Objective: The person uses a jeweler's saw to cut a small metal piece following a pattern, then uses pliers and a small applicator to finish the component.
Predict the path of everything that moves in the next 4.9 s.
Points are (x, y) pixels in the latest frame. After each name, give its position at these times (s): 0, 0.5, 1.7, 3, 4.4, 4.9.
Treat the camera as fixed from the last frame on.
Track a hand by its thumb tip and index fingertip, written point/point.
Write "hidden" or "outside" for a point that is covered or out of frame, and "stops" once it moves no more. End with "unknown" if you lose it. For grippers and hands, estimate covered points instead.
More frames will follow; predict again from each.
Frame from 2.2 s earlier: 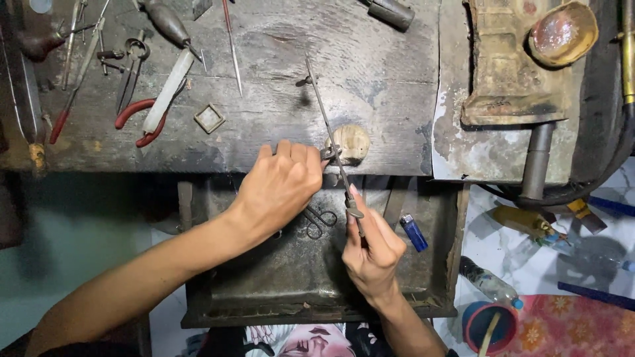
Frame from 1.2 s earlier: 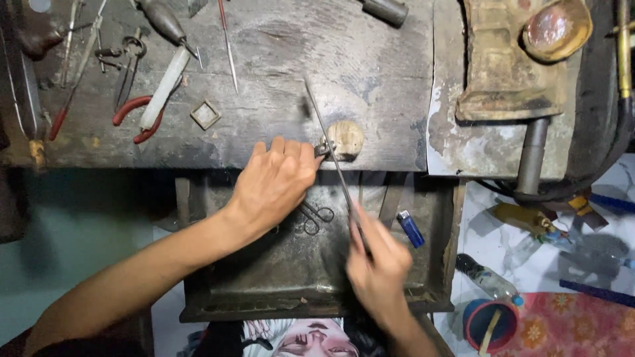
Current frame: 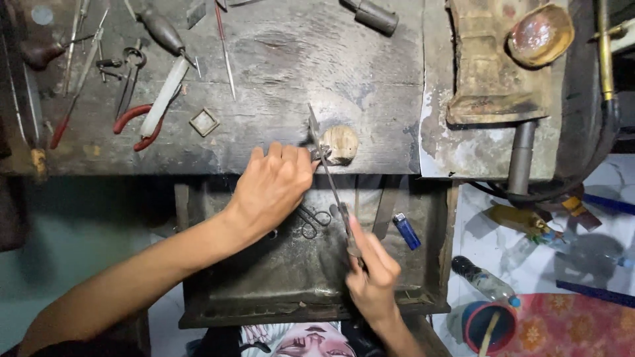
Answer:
jeweler's saw: (334, 192) (321, 142) (326, 155) (321, 144) (332, 173) (322, 149)
left hand: (306, 158)/(291, 164) (313, 166)/(293, 164) (314, 164)/(295, 162) (311, 164)/(295, 163) (285, 159)/(290, 168) (309, 164)/(293, 163)
right hand: (362, 264)/(353, 222) (337, 199)/(326, 190) (343, 213)/(338, 183) (342, 204)/(338, 177) (364, 260)/(350, 209) (338, 206)/(331, 184)

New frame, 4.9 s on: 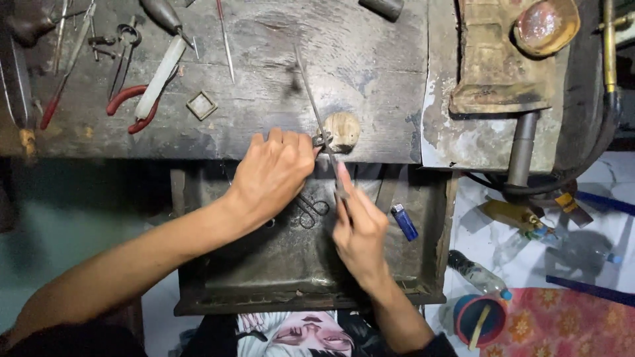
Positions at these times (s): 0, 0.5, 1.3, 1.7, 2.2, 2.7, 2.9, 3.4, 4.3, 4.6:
jeweler's saw: (323, 137) (336, 165) (323, 136) (326, 135) (341, 158) (328, 149) (327, 137) (337, 166) (331, 157) (328, 147)
left hand: (309, 153)/(293, 151) (298, 157)/(294, 155) (291, 143)/(291, 147) (293, 143)/(293, 148) (296, 153)/(294, 152) (293, 157)/(292, 154) (296, 156)/(293, 154) (287, 144)/(290, 154) (293, 156)/(291, 155) (293, 155)/(292, 154)
right hand: (338, 195)/(332, 173) (355, 227)/(347, 197) (340, 200)/(341, 169) (344, 203)/(345, 170) (349, 221)/(343, 203) (344, 213)/(337, 186) (339, 198)/(329, 188) (355, 234)/(349, 200) (342, 218)/(338, 191) (341, 209)/(336, 182)

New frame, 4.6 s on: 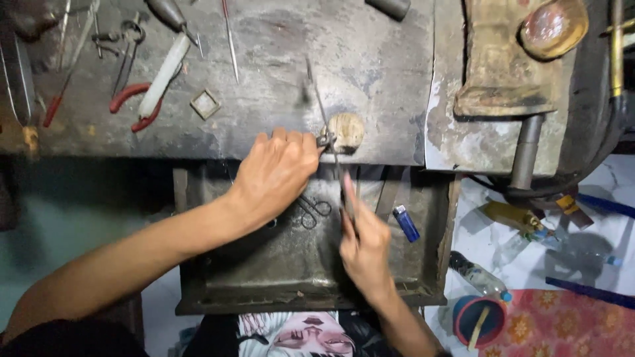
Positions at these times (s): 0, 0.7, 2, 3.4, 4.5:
jeweler's saw: (332, 147) (337, 168) (388, 133) (428, 147) (349, 162)
dark pliers gripping a small metal piece: (321, 142) (321, 141) (320, 140) (181, 111) (272, 201)
white wax stick: (165, 75) (165, 75) (165, 75) (165, 75) (302, 209)
left hand: (296, 155)/(295, 154) (289, 144)/(293, 153) (317, 144)/(299, 151) (184, 121)/(182, 94) (296, 211)/(297, 223)
right hand: (344, 209)/(340, 183) (359, 241)/(353, 202) (371, 213)/(378, 195) (378, 219)/(396, 189) (341, 232)/(350, 213)

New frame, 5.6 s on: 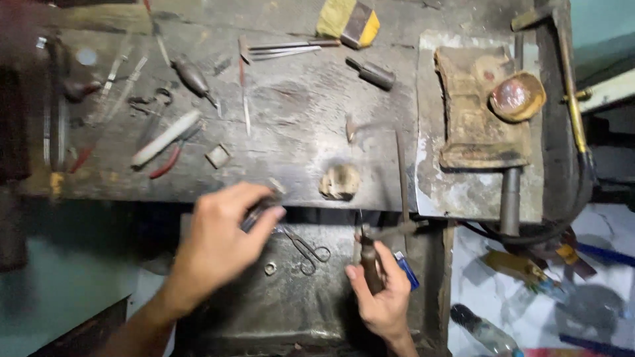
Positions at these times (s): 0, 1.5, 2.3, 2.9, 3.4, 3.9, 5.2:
jeweler's saw: (400, 183) (445, 171) (422, 164) (417, 162) (438, 181) (417, 194) (442, 222)
dark pliers gripping a small metal piece: (260, 208) (341, 248) (340, 246) (320, 237) (200, 152) (152, 118) (155, 117)
white wax stick: (167, 138) (167, 138) (167, 138) (167, 138) (167, 138) (164, 118) (168, 122)
left hand: (280, 212)/(275, 198) (340, 258)/(349, 243) (336, 262)/(345, 247) (317, 252)/(323, 228) (208, 161)/(200, 143) (165, 133)/(147, 125) (176, 128)/(149, 112)
right hand: (350, 267)/(360, 241) (358, 251)/(390, 227) (352, 251)/(380, 229) (352, 251)/(374, 233) (373, 261)/(409, 224) (371, 272)/(397, 245) (401, 289)/(426, 270)

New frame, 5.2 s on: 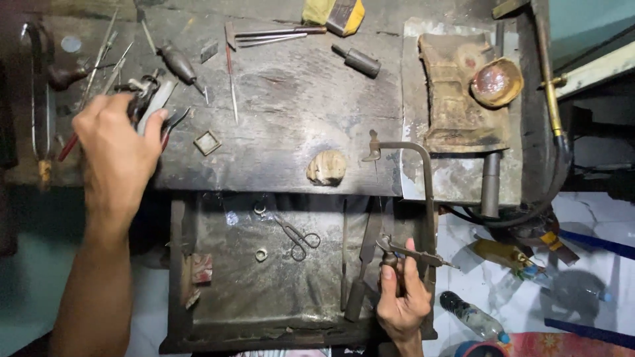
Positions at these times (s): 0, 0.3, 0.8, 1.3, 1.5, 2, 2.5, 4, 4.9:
jeweler's saw: (427, 205) (426, 203) (422, 195) (391, 201) (340, 202) (318, 176) (319, 172) (320, 167) (333, 206)
dark pliers gripping a small metal piece: (142, 101) (163, 136) (289, 165) (309, 172) (307, 175) stops
left hand: (163, 112)/(135, 97) (187, 124)/(164, 118) (296, 174)/(280, 171) (316, 181)/(299, 181) (313, 183)/(292, 179) (304, 186)/(294, 187) (301, 186)/(297, 183) (290, 188)/(296, 182) (295, 184)/(296, 183)
right hand: (388, 270)/(411, 251) (386, 269)/(408, 252) (378, 275)/(415, 241) (359, 288)/(389, 248) (350, 267)/(361, 240) (335, 236)/(336, 211) (333, 227)/(334, 209) (334, 227)/(335, 205) (350, 268)/(350, 241)

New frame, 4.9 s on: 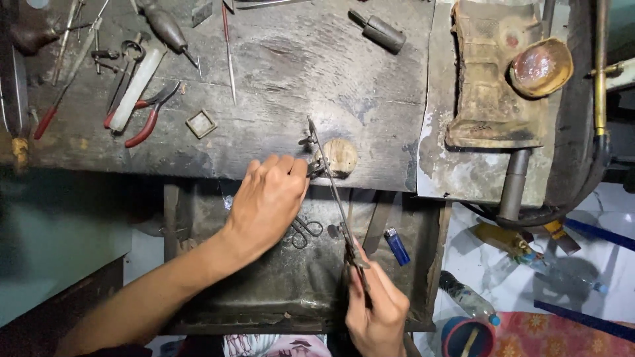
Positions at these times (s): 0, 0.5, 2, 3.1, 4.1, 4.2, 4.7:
jeweler's saw: (339, 204) (319, 151) (336, 205) (341, 208) (331, 206) (337, 198) (322, 156)
right hand: (354, 273)/(356, 244) (337, 221)/(331, 202) (350, 269)/(351, 236) (354, 274)/(358, 245) (355, 268)/(352, 236) (354, 260)/(353, 230) (339, 224)/(341, 195)

